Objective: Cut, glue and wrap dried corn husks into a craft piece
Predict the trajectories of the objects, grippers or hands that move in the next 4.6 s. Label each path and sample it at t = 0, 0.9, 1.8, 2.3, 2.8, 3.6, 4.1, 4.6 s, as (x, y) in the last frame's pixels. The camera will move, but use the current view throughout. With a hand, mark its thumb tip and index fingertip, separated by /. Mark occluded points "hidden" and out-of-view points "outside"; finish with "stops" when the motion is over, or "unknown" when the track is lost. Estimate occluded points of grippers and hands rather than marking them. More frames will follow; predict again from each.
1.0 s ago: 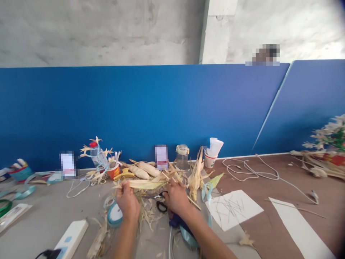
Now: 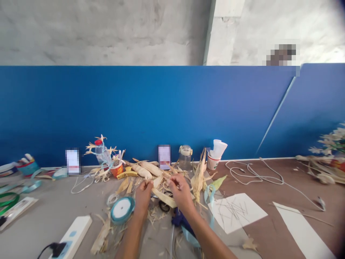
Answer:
left hand: (153, 181)/(151, 186) (147, 180)/(145, 188) (148, 180)/(149, 183) (153, 181)/(155, 187) (155, 183)/(157, 181) (157, 188)/(161, 183) (158, 187)/(158, 180) (155, 183)/(151, 178)
right hand: (170, 181)/(168, 181) (162, 175)/(161, 180) unknown

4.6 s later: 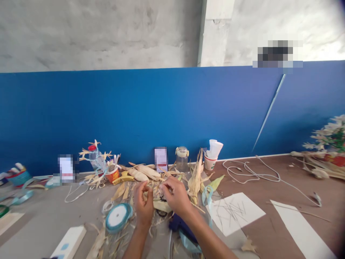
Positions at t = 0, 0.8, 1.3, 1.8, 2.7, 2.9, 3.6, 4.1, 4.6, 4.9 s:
long yellow-green corn husk: (162, 206) (162, 206) (162, 206) (162, 206) (162, 206) (162, 206) (162, 206) (162, 206) (162, 206) (166, 182)
pale cream corn husk: hidden (160, 188) (158, 185) (155, 183) (160, 187) (161, 187) (162, 189) (153, 184) (148, 181) (146, 181)
left hand: (151, 188)/(147, 182) (151, 188)/(154, 190) (157, 186)/(157, 194) (155, 187)/(153, 195) unknown
right hand: (163, 185)/(162, 192) (167, 182)/(165, 189) (167, 186)/(162, 179) (165, 187)/(163, 180) (167, 182)/(163, 183) (169, 179)/(165, 182) (171, 176)/(170, 184) (179, 171)/(176, 167) (161, 212)/(161, 206) (163, 196)/(163, 198)

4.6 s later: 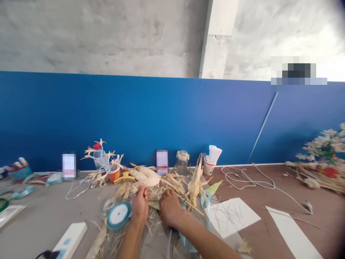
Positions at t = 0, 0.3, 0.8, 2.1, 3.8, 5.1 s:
black-handled scissors: (165, 202) (165, 202) (165, 202) (158, 195) hidden (170, 187)
long yellow-green corn husk: (155, 205) (169, 183) hidden (171, 175) stops
right hand: (161, 213)/(162, 208) (164, 198)/(163, 200) (171, 174)/(167, 171) (163, 196)/(161, 195) unknown

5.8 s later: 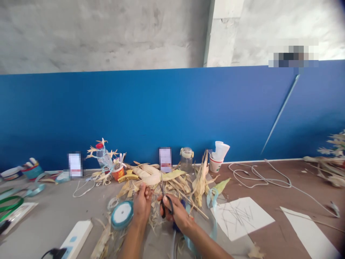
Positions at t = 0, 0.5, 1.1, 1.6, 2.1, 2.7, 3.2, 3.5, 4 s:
black-handled scissors: (164, 197) (161, 199) (174, 184) (173, 185) (175, 183) (178, 181) stops
pale cream corn husk: (151, 180) (153, 182) (165, 201) (165, 197) (166, 194) (173, 193) (174, 192) (172, 192) (168, 187)
left hand: (146, 182)/(145, 193) (149, 182)/(148, 194) (162, 190)/(162, 193) (163, 189)/(159, 196) (161, 187)/(159, 194) (160, 186)/(156, 193) (163, 189)/(158, 195) (164, 189)/(168, 191) (163, 188)/(160, 193)
right hand: (165, 196)/(159, 203) (162, 199)/(158, 209) (166, 194)/(169, 184) (166, 194)/(169, 184) (168, 191)/(171, 183) (171, 187)/(174, 179) (172, 186)/(176, 178) (175, 184)/(178, 176) (172, 186)/(175, 178)

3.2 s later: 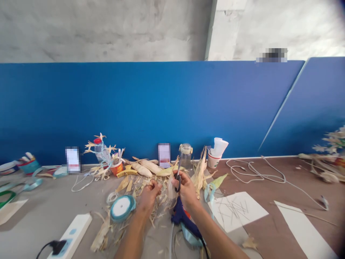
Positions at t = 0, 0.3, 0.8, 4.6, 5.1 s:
black-handled scissors: (178, 175) (180, 174) (178, 175) (165, 190) (166, 190)
pale cream corn husk: (172, 187) (171, 187) (167, 181) (152, 180) (152, 180)
left hand: (162, 184)/(157, 189) (162, 184)/(167, 185) (162, 183)/(159, 188) (149, 178)/(150, 178) (148, 177)/(149, 178)
right hand: (171, 181)/(174, 173) (174, 179)/(177, 172) (170, 181)/(174, 173) (163, 197)/(160, 192) (165, 196)/(162, 194)

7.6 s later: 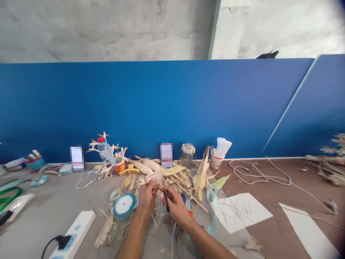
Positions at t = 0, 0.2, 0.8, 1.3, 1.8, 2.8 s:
black-handled scissors: (164, 191) (165, 192) (164, 194) (163, 196) (162, 200) (163, 201)
pale cream corn husk: hidden (153, 178) (151, 178) (149, 178) (145, 177) (148, 175)
right hand: (159, 196)/(158, 192) (159, 197)/(158, 193) (160, 200)/(159, 195) (162, 203)/(160, 201) (162, 208)/(161, 208) (162, 206)/(160, 204)

